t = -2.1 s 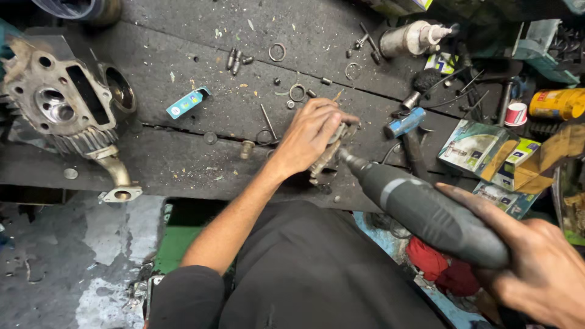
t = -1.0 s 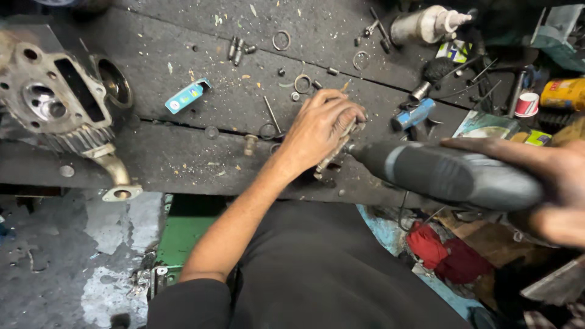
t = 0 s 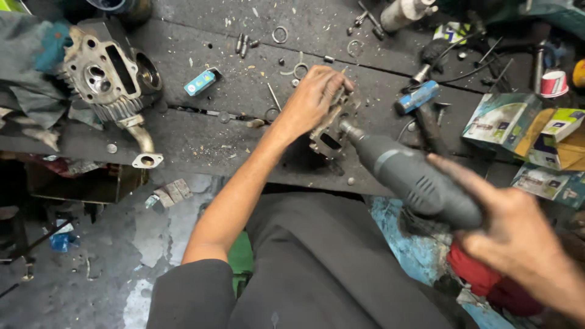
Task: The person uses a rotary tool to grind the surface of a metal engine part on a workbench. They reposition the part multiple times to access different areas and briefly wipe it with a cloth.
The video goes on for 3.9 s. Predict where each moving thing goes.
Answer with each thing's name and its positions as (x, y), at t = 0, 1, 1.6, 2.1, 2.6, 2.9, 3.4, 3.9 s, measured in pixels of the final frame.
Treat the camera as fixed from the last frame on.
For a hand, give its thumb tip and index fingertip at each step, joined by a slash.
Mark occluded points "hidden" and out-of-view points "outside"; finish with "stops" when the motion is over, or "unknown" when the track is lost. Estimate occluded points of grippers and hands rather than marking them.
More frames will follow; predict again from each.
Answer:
grey corded electric drill: (411, 181) (459, 233) (454, 216) (451, 212) (446, 217) (445, 220) (445, 226) (450, 231)
bare metal cylinder head with brown stains: (333, 123) (344, 178) (347, 214) (341, 215) (329, 224) (353, 182) (356, 121) (323, 166)
left hand: (342, 82)/(349, 86) (329, 129)/(337, 134) (321, 168)/(334, 176) (316, 166)/(333, 175) (314, 169)/(326, 180) (346, 148)/(350, 146) (413, 112)/(391, 104) (304, 117)/(307, 121)
right hand: (452, 231)/(431, 159) (447, 290)/(460, 250) (444, 275)/(446, 240) (447, 270)/(441, 236) (439, 275)/(437, 244) (438, 277)/(440, 241) (429, 282)/(437, 246) (434, 283)/(448, 247)

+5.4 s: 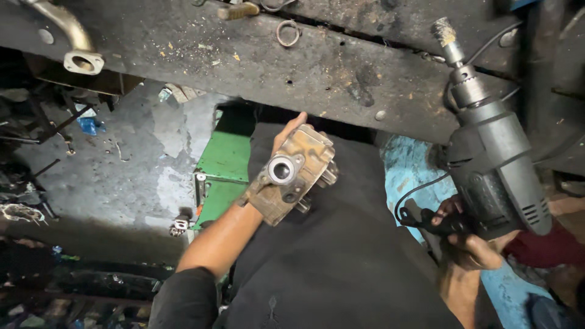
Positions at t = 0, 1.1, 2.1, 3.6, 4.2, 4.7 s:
grey corded electric drill: (494, 166) (492, 147) (504, 64) (435, 121) outside (413, 160)
bare metal cylinder head with brown stains: (292, 174) (355, 5) outside (350, 4) (354, 8) (353, 13)
left hand: (302, 111)/(308, 133) outside outside outside outside outside
right hand: (461, 241)/(467, 199) (496, 228)/(513, 172) (580, 149)/(560, 27) (478, 223)/(485, 95) outside (431, 241)/(465, 122)

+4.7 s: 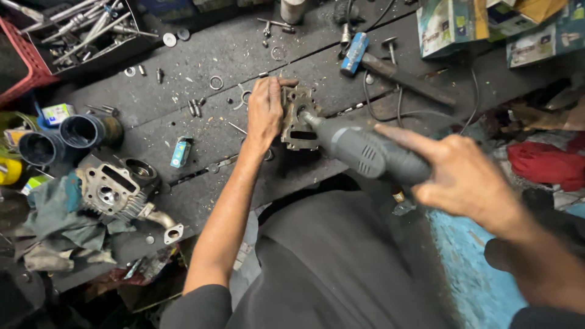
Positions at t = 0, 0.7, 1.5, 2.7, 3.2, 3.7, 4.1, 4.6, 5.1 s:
grey corded electric drill: (370, 154) (515, 194) (445, 156) (392, 140) (398, 125) (425, 146) (408, 130) (339, 102) (346, 122)
bare metal cylinder head with brown stains: (300, 119) (314, 115) (305, 82) (301, 79) (304, 87) (301, 87) (327, 108) (322, 110) (322, 110)
left hand: (274, 78)/(292, 82) (304, 66)/(307, 63) (312, 53)/(297, 51) (291, 49)/(281, 49) (305, 57)/(295, 52) (291, 62)/(278, 61) (301, 130)/(294, 119) (287, 208)/(285, 200) (303, 166)/(302, 157)
right hand: (417, 186)/(376, 123) (502, 246)/(514, 203) (464, 195)/(451, 161) (403, 181)/(397, 156) (428, 151)/(409, 144) (449, 185)/(438, 148) (432, 153)/(439, 122) (376, 133)/(356, 107) (378, 152)/(359, 126)

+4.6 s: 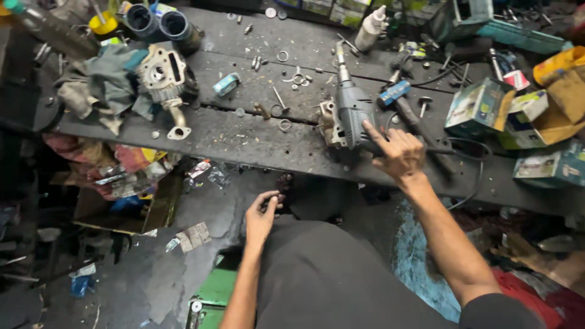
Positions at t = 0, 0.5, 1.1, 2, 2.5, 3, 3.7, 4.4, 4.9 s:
grey corded electric drill: (355, 114) (351, 130) (354, 145) (361, 140) (375, 137) (440, 103) (459, 89) (444, 92) (444, 92)
bare metal cylinder head with brown stains: (333, 124) (333, 124) (333, 124) (333, 124) (333, 124) (333, 124) (333, 124) (357, 137) (355, 117)
left hand: (276, 197)/(278, 191) (307, 161)/(309, 154) (307, 131)/(309, 127) (322, 117)/(324, 114) (319, 113)/(318, 108) (300, 128)/(302, 128) (308, 109)/(309, 108) (365, 160)/(360, 108) (338, 101)/(356, 110)
right hand: (375, 159)/(366, 122) (371, 174)/(363, 136) (346, 191)/(366, 144) (351, 186)/(373, 132) (372, 177)/(385, 136) (418, 135)/(445, 103) (429, 109)/(457, 86) (383, 133)/(388, 116) (412, 125)/(415, 111)

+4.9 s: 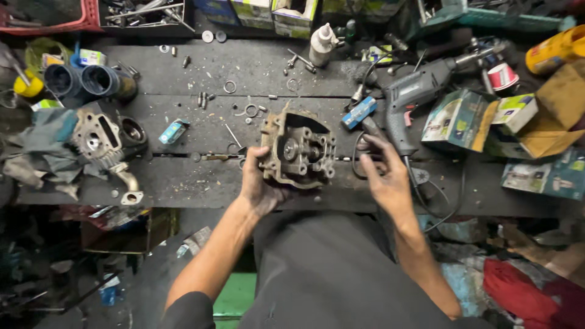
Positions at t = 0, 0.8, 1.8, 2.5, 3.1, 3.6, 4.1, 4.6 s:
bare metal cylinder head with brown stains: (297, 151) (263, 131) (309, 160) (309, 160) (309, 160) (309, 160) (311, 158) (314, 164)
left hand: (267, 146)/(297, 142) (231, 138)/(270, 119) (289, 185)/(279, 146) (279, 172)/(283, 152) (282, 172)/(276, 146) (281, 173)/(283, 153) (291, 164)/(287, 153) (299, 167)/(285, 157)
right hand: (361, 159)/(365, 138) (359, 161)/(371, 137) (353, 153)/(362, 132) (299, 199)/(308, 163) (320, 181)/(314, 159) (310, 201)/(301, 192) (321, 186)/(311, 175) (336, 176)/(328, 169)

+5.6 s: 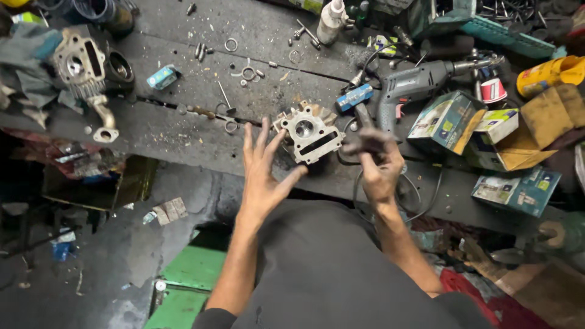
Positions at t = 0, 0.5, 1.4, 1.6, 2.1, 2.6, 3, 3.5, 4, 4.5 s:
bare metal cylinder head with brown stains: (309, 133) (309, 133) (289, 123) (286, 119) (290, 119) (291, 128) (306, 137) (311, 139) (303, 139) (300, 137)
left hand: (299, 168)/(278, 140) (280, 174)/(275, 163) (273, 155)/(268, 151) (273, 151)/(268, 147) (269, 162)/(266, 155) (270, 143)/(271, 143) (279, 149)/(277, 147) (278, 143)/(280, 139) (299, 91)/(300, 90) (281, 180)/(286, 134)
right hand: (361, 148)/(365, 128) (344, 166)/(339, 150) (327, 127)/(328, 119) (321, 127)/(325, 119) (323, 126)/(328, 118) (322, 139)/(324, 127) (344, 138)/(339, 123) (345, 145)/(347, 136) (313, 173)/(319, 169) (331, 154)/(333, 141)

